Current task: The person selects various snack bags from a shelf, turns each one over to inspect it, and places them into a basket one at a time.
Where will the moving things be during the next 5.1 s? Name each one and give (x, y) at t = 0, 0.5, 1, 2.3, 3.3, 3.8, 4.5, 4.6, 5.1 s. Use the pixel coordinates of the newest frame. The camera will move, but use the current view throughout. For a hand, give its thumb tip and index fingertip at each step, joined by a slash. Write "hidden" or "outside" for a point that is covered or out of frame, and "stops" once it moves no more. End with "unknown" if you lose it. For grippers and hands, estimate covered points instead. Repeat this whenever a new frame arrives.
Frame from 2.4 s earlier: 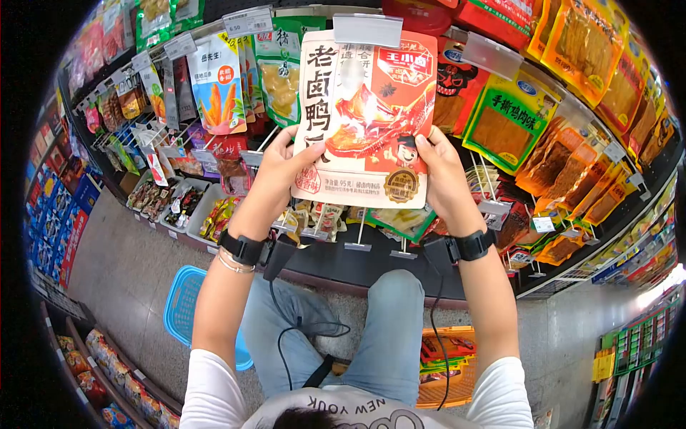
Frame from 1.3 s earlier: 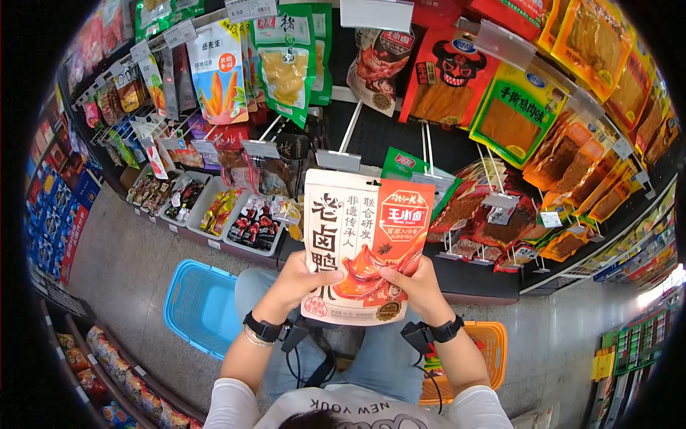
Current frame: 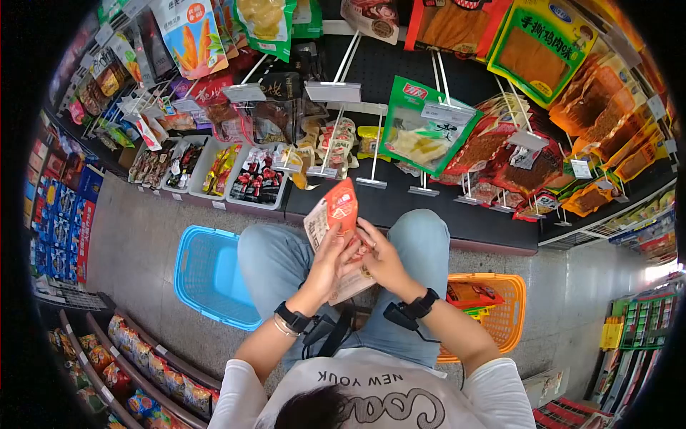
cream and red duck feet snack pouch: (339, 238) (337, 223) (345, 224) (517, 324) (498, 287) hidden hidden hidden hidden
left hand: (340, 238)/(341, 224) (315, 230)/(334, 226) (301, 231)/(324, 218) (523, 323)/(518, 316) (499, 286)/(497, 286) (428, 188)/(432, 183) (407, 129)/(386, 111) (402, 123)/(390, 116) (403, 113)/(391, 116)
right hand: (364, 253)/(362, 219) (340, 284)/(329, 253) (393, 245)/(392, 226) (511, 330)/(516, 323) (496, 291)/(493, 297) (473, 211)/(473, 202) (448, 159)/(453, 145) (447, 157)/(452, 142) (443, 152)/(449, 136)

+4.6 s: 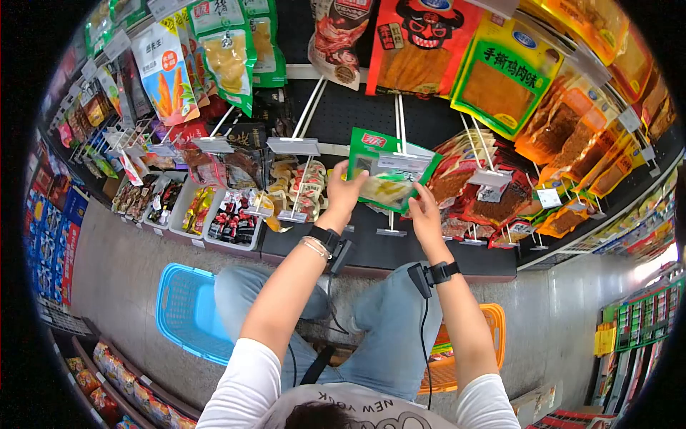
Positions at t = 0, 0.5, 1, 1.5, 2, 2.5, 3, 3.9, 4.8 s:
red checkered skewer snack pack: (454, 180) (454, 180) (454, 180) (451, 188) (445, 196) (459, 219) (419, 268) (351, 270) (481, 308)
left hand: (364, 170)/(354, 162) (365, 159)/(355, 162) (441, 206)/(427, 187) (448, 199)/(439, 188) (433, 189)/(429, 187) (437, 205)/(442, 208) (400, 270)/(400, 258) (339, 284)/(344, 272) (473, 311)/(478, 307)
right hand: (410, 200)/(415, 185) (405, 195)/(413, 178) (461, 217)/(460, 208) (454, 209)/(464, 193) (460, 209)/(468, 199) (480, 230)/(482, 220) (432, 290)/(431, 277) (381, 292)/(391, 266) (473, 335)/(509, 316)

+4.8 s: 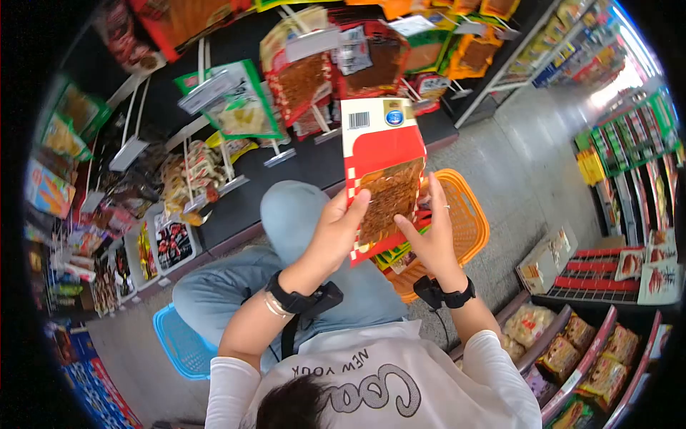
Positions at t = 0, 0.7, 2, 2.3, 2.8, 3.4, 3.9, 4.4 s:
red checkered skewer snack pack: (384, 182) (475, 243) (420, 267) stops
red checkered skewer snack pack: (300, 82) (300, 82) (300, 80) (302, 83) (301, 81) (303, 82) (309, 79) (314, 95)
left hand: (366, 191)/(378, 183) (432, 203)/(432, 204) (297, 104)/(282, 95) (300, 98)/(285, 90) (304, 99)/(278, 91) (308, 102)/(282, 95) (303, 86)/(295, 88) (286, 89)/(285, 95)
right hand: (404, 216)/(434, 175) (472, 250)/(479, 237) (337, 117)/(337, 97) (312, 108)/(309, 85) (316, 98)/(317, 75) (316, 89)/(322, 62) (310, 103)/(305, 77) (324, 92)/(336, 70)

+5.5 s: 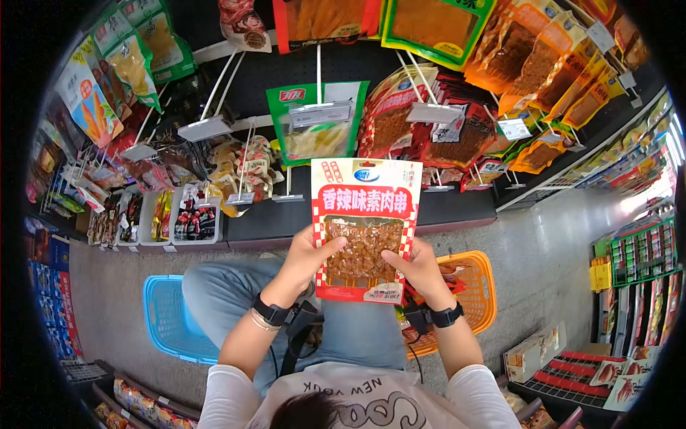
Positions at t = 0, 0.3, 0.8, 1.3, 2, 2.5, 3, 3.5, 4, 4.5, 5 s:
red checkered skewer snack pack: (363, 232) (326, 218) (289, 239) (328, 240) (476, 303) (442, 322) (447, 320) (439, 330) stops
red checkered skewer snack pack: (390, 127) (390, 127) (390, 127) (390, 127) (390, 127) (390, 127) (390, 127) (391, 126) (391, 131) (397, 150) (390, 217)
left hand: (342, 240)/(341, 225) (351, 286)/(329, 234) (278, 257)/(284, 241) (318, 254)/(322, 239) (442, 297)/(446, 293) (446, 285)/(447, 285) (434, 256)/(437, 254) (389, 153)/(374, 142) (379, 142)/(376, 148) (373, 160)/(372, 167) (358, 222)/(360, 223)
right hand: (385, 254)/(383, 239) (335, 276)/(338, 250) (335, 268)/(338, 241) (373, 267)/(387, 234) (496, 322)/(500, 321) (465, 318)/(465, 320) (458, 295)/(457, 294) (412, 171)/(416, 154) (401, 170)/(402, 156) (424, 169)/(433, 155) (411, 242)/(411, 222)

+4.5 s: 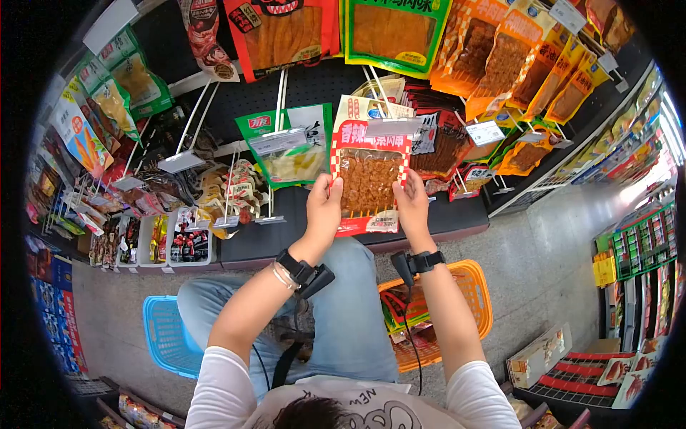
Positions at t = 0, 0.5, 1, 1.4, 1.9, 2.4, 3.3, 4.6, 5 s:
red checkered skewer snack pack: (370, 166) (360, 235) (306, 244) (233, 258) (266, 267) (411, 285) (439, 333) (429, 343) (429, 343)
left hand: (339, 179)/(341, 186) (325, 242)/(329, 243) (300, 291)/(275, 255) (240, 287)/(242, 273) (256, 288)/(259, 276) (391, 294)/(371, 261) (434, 356)/(441, 348) (356, 185)/(348, 168) (361, 165)/(349, 155)
right hand: (395, 183)/(405, 169) (380, 259)/(380, 239) (310, 284)/(313, 265) (276, 299)/(273, 263) (306, 294)/(309, 278) (449, 313)/(453, 306) (456, 332)/(455, 334) (373, 187)/(376, 170) (371, 181)/(375, 162)

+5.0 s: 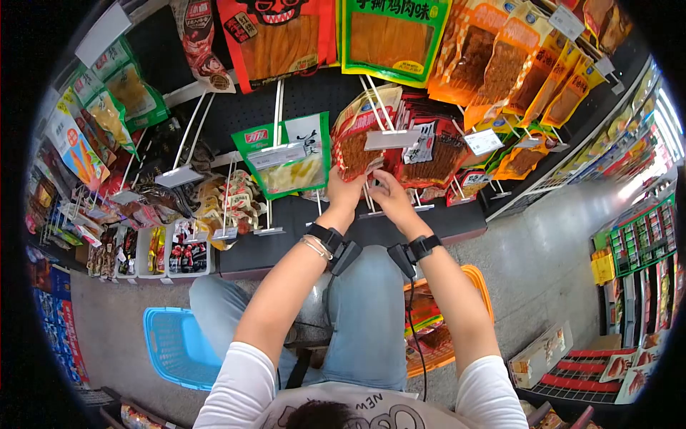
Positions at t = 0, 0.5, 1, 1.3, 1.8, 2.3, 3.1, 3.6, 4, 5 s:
red checkered skewer snack pack: (359, 150) (363, 161) (367, 182) (373, 200) (361, 258) (334, 271) (282, 272) (300, 275) (411, 276) (444, 337)
left hand: (359, 175)/(347, 165) (356, 167)/(354, 171) (345, 189)/(346, 198) (337, 203)/(339, 213) (348, 270)/(350, 255) (322, 287)/(323, 269) (277, 288)/(280, 272) (289, 296)/(290, 279) (384, 296)/(380, 269) (440, 357)/(440, 351)
right hand: (370, 192)/(373, 172) (380, 195)/(382, 179) (400, 199)/(402, 189) (402, 215)/(403, 204) (391, 273)/(393, 261) (361, 289)/(358, 275) (324, 287)/(331, 256) (335, 297)/(334, 285) (435, 318)/(441, 302) (450, 339)/(451, 340)

